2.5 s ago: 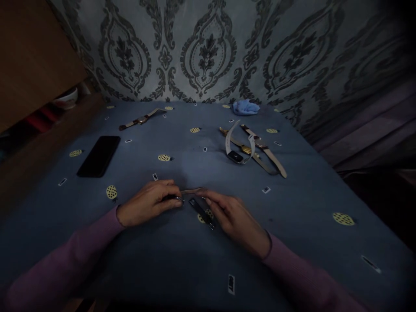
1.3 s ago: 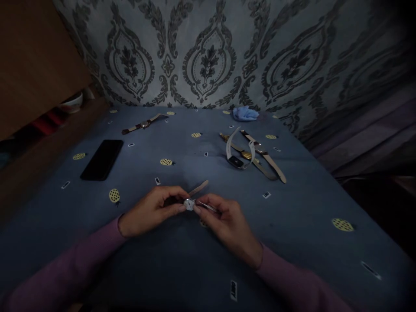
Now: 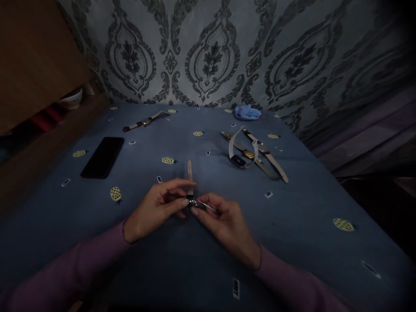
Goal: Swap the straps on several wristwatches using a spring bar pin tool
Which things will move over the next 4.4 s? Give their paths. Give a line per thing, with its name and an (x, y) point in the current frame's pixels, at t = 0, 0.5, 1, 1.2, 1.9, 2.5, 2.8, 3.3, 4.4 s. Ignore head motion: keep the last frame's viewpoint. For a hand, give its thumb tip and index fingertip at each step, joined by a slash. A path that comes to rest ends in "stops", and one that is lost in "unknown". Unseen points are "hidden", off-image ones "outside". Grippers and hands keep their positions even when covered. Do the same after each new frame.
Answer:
silver wristwatch with strap: (192, 202) (192, 210) (191, 206) (190, 206) (193, 212) stops
metal spring bar tool: (207, 206) (206, 211) (204, 210) (198, 209) (203, 209) (197, 213) (196, 212) (198, 211) (196, 214)
left hand: (190, 201)/(197, 187) (187, 209)/(186, 213) (184, 204)/(186, 211) (184, 204)/(185, 211) (184, 207)/(183, 214) (184, 209)/(181, 214) (185, 208)/(182, 215) (185, 208)/(182, 216) (187, 209)/(185, 217)
right hand: (189, 209)/(192, 211) (193, 214)/(197, 220) (199, 211)/(195, 207) (196, 211)/(191, 213) (199, 211)/(196, 209) (199, 213)/(203, 229) (199, 214)/(203, 233) (200, 212)/(203, 230) (199, 216)/(198, 225)

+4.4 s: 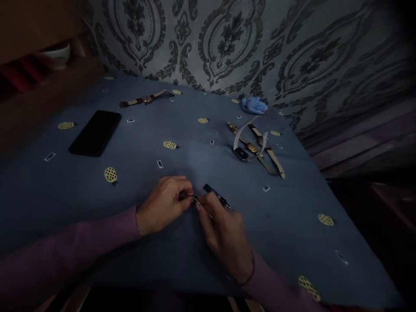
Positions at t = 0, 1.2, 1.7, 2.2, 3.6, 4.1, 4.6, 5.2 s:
silver wristwatch with strap: (194, 198) (201, 200) (195, 202) (193, 196) (184, 180) (175, 182) (177, 183) (174, 179)
metal spring bar tool: (198, 202) (209, 200) (203, 199) (205, 191) (201, 185) (210, 187) (188, 182) (187, 182)
left hand: (189, 196)/(187, 204) (193, 196)/(193, 205) (196, 197)/(192, 203) (194, 197)/(194, 200) (190, 183)/(187, 180) (177, 183)/(178, 189) (178, 184)/(182, 188) (176, 181)/(177, 185)
right hand: (202, 204)/(200, 212) (206, 200)/(204, 204) (205, 201)/(206, 216) (207, 193)/(205, 205) (203, 195)/(191, 195) (205, 183)/(202, 201) (191, 183)/(182, 185) (191, 184)/(180, 184)

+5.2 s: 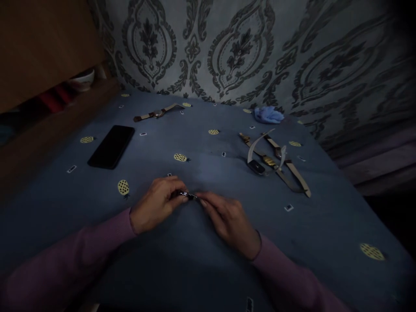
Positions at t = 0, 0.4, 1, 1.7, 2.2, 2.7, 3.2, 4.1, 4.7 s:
left hand: (186, 196)/(188, 200) (185, 195)/(187, 200) (186, 196)/(186, 201) (187, 196)/(187, 199) (187, 196)/(187, 200) (187, 196)/(184, 203) (187, 197)/(183, 202) (186, 196)/(183, 199) (186, 198)/(181, 206)

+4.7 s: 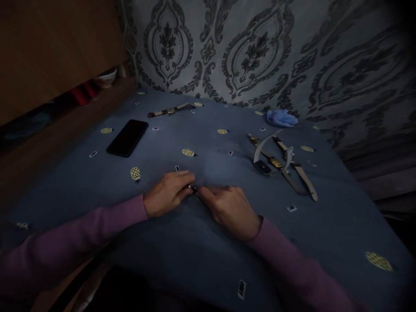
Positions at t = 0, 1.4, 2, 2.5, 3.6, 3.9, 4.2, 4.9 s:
left hand: (192, 187)/(187, 194) (191, 187)/(187, 190) (192, 187)/(187, 189) (192, 186)/(188, 189) (196, 184)/(190, 184) stops
right hand: (206, 197)/(201, 197) (202, 193)/(202, 197) (203, 192)/(201, 197) (201, 192)/(201, 196) (201, 188)/(200, 195) stops

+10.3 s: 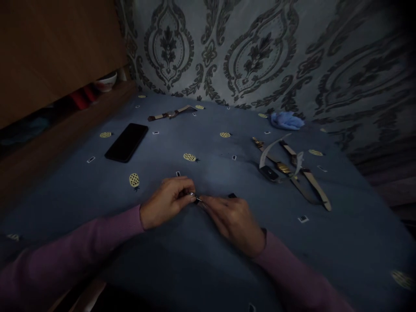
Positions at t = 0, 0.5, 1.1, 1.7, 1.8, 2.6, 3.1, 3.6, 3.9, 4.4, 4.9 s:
silver wristwatch with strap: (193, 197) (190, 187) (190, 195) (193, 190) (193, 191) (194, 194) (202, 177) (199, 160) (201, 194) stops
metal spring bar tool: (203, 201) (217, 188) (206, 194) (209, 189) (211, 188) (208, 198) (224, 189) (232, 189) (215, 199) (212, 198) (208, 197)
left hand: (195, 196)/(193, 201) (195, 194)/(196, 192) (197, 200)/(198, 202) (194, 193)/(195, 195) (194, 193)/(195, 195) (193, 194)/(196, 194) (205, 189)/(200, 179) (204, 171)/(200, 180) (196, 196)/(194, 201) (196, 192)/(197, 199) (197, 194)/(198, 201)
right hand: (204, 203)/(195, 202) (220, 187)/(212, 194) (208, 193)/(201, 200) (211, 187)/(205, 195) (212, 188)/(206, 195) (204, 199)/(198, 190) (205, 184)/(204, 187) (213, 182)/(209, 182) (204, 196)/(200, 199) (204, 199)/(203, 200) (208, 197)/(202, 197)

